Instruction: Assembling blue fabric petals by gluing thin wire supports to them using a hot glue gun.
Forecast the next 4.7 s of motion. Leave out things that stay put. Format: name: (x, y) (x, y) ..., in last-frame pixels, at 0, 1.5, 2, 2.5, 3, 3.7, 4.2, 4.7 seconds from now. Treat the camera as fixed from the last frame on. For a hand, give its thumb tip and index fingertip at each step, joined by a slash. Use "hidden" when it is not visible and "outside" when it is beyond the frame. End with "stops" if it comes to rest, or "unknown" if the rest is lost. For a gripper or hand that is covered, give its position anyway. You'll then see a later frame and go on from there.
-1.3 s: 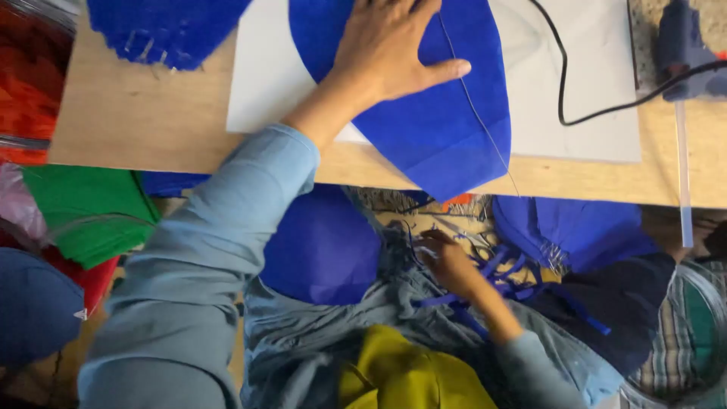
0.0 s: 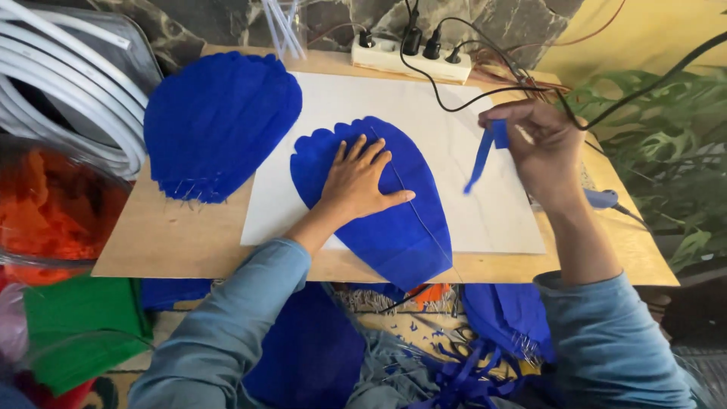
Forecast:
short blue fabric strip: (485, 150) hidden (382, 395) (382, 395) (382, 395) (382, 395) hidden hidden
long blue fabric strip: hidden hidden hidden (511, 342) (558, 330) (419, 204) (402, 180) (402, 181)
right hand: (490, 116)/(486, 109) (420, 393)/(411, 394) (456, 355)/(449, 344) (524, 337)/(537, 331) (571, 310)/(566, 306) (409, 144)/(400, 138) (377, 123)/(380, 121) (376, 135)/(378, 131)

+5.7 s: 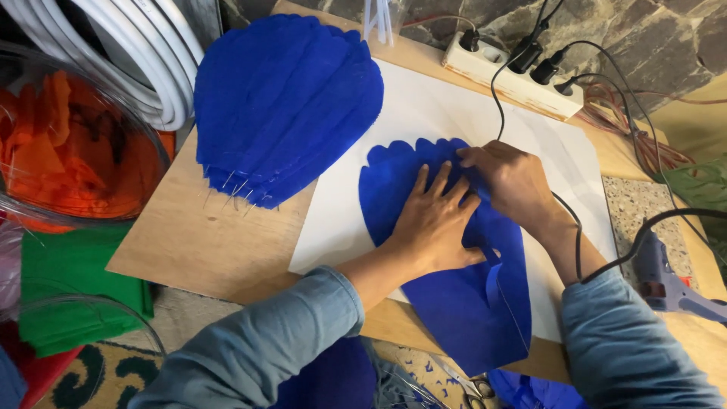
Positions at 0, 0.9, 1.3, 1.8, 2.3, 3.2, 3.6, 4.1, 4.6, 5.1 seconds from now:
long blue fabric strip: (488, 233) (488, 235) (483, 225) (489, 224) (490, 230) (501, 237) (498, 244) (472, 220) (474, 201) (435, 121)
left hand: (480, 255)/(476, 198) (484, 258)/(475, 197) (483, 255)/(476, 193) (487, 254)/(479, 198) (484, 223)/(477, 201) (487, 215)/(476, 151) (484, 215)/(475, 167) (483, 215)/(473, 170) (488, 179)/(475, 171) (413, 92)/(415, 98)
right hand: (472, 164)/(465, 165) (479, 175)/(458, 155) (480, 176)/(463, 155) (489, 186)/(485, 181) (503, 198)/(488, 193) (516, 198)/(497, 202) (517, 203)/(500, 211) (529, 304)/(506, 278) (667, 352)/(659, 321) (689, 316)/(686, 273)

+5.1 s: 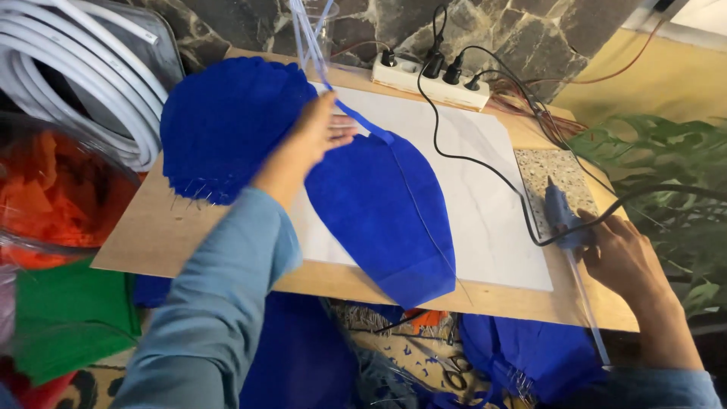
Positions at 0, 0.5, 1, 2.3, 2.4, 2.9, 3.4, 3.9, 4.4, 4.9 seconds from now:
long blue fabric strip: (361, 120) (356, 139) stops
hot glue gun: (566, 222) (579, 240) (490, 253) (434, 163) (433, 163) (436, 162) (433, 161) (433, 162) (442, 167) (454, 178)
left hand: (336, 98)/(341, 104) (406, 202)/(411, 182) (408, 208)/(416, 182) (399, 206)/(408, 188) (399, 206)/(408, 187) (399, 206)/(407, 187) (398, 206)/(406, 187) (398, 206)/(406, 187) (400, 207)/(407, 187) (407, 235)/(415, 214)
right hand: (590, 247)/(580, 211) (594, 263)/(596, 240) (523, 269)/(500, 242) (419, 166)/(447, 180) (420, 167)/(448, 181) (426, 171)/(452, 182) (418, 164)/(444, 173) (422, 169)/(443, 172) (428, 178)/(443, 175) (446, 196)/(457, 186)

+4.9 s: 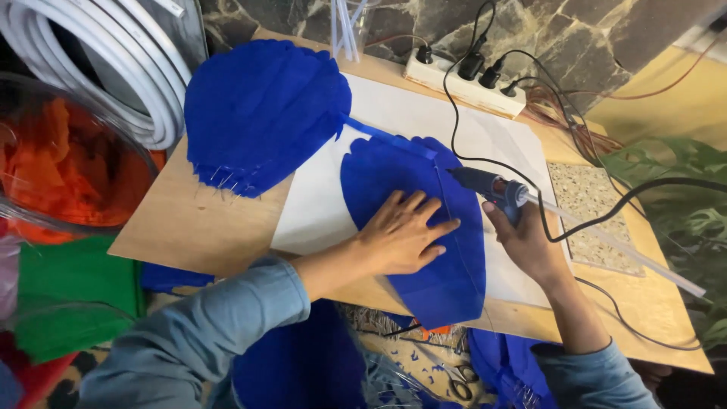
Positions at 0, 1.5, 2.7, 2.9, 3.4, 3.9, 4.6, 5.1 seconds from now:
hot glue gun: (496, 190) (490, 185) (488, 185) (489, 185) (488, 188) (499, 200) (512, 210) (499, 203)
left hand: (444, 247)/(451, 224) (439, 250)/(453, 225) (438, 250)/(451, 225) (438, 250)/(450, 225) (438, 250)/(451, 225) (437, 246)/(452, 221) (451, 268)/(458, 244) (451, 270)/(458, 243)
right hand: (486, 208)/(496, 197) (474, 186)/(503, 205) (469, 188)/(501, 204) (471, 190)/(502, 207) (471, 189)/(503, 206) (491, 212)/(505, 206) (500, 227)/(515, 236) (491, 213)/(512, 227)

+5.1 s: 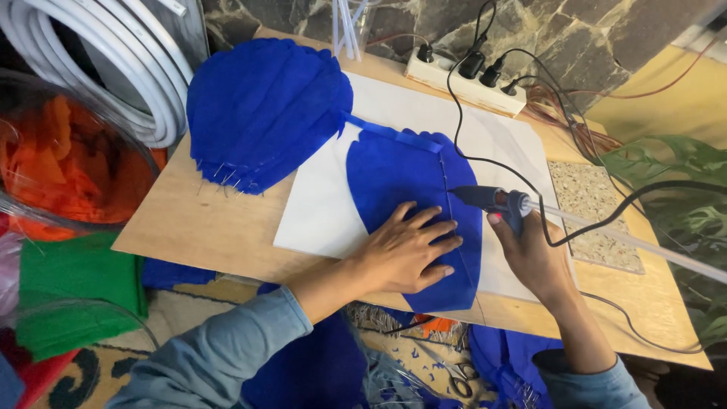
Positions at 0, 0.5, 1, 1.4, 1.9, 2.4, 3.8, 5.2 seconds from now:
hot glue gun: (499, 202) (498, 200) (498, 199) (500, 198) (500, 199) (497, 197) (498, 201) (515, 219)
right hand: (491, 213)/(512, 226) (482, 205)/(507, 212) (482, 206)/(508, 209) (481, 205)/(509, 209) (482, 205)/(509, 208) (479, 208)/(508, 215) (486, 208)/(510, 212) (501, 224)/(520, 233)

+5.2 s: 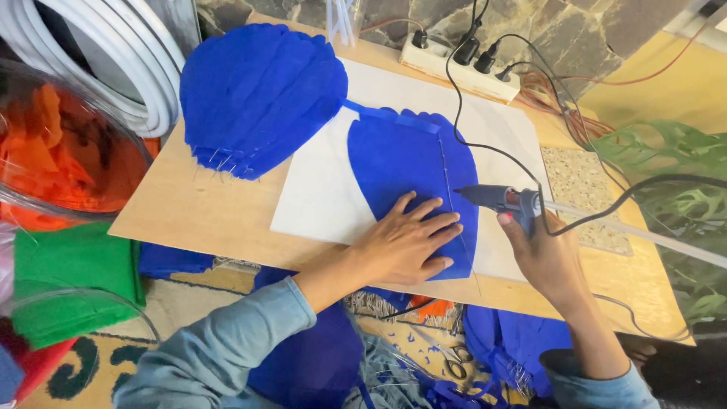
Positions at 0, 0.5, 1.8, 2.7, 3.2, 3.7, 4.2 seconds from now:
hot glue gun: (508, 201) (504, 199) (503, 195) (501, 195) (500, 197) (499, 243) (579, 231)
left hand: (447, 260)/(461, 232) (446, 258)/(459, 229) (447, 256)/(454, 221) (445, 256)/(453, 221) (446, 257)/(454, 220) (448, 258)/(454, 221) (416, 167)/(415, 147)
right hand: (495, 206)/(513, 215) (488, 199)/(512, 215) (498, 210)/(504, 185) (497, 209)/(504, 185) (496, 214)/(504, 191) (512, 262)/(514, 238) (591, 261)/(592, 226)

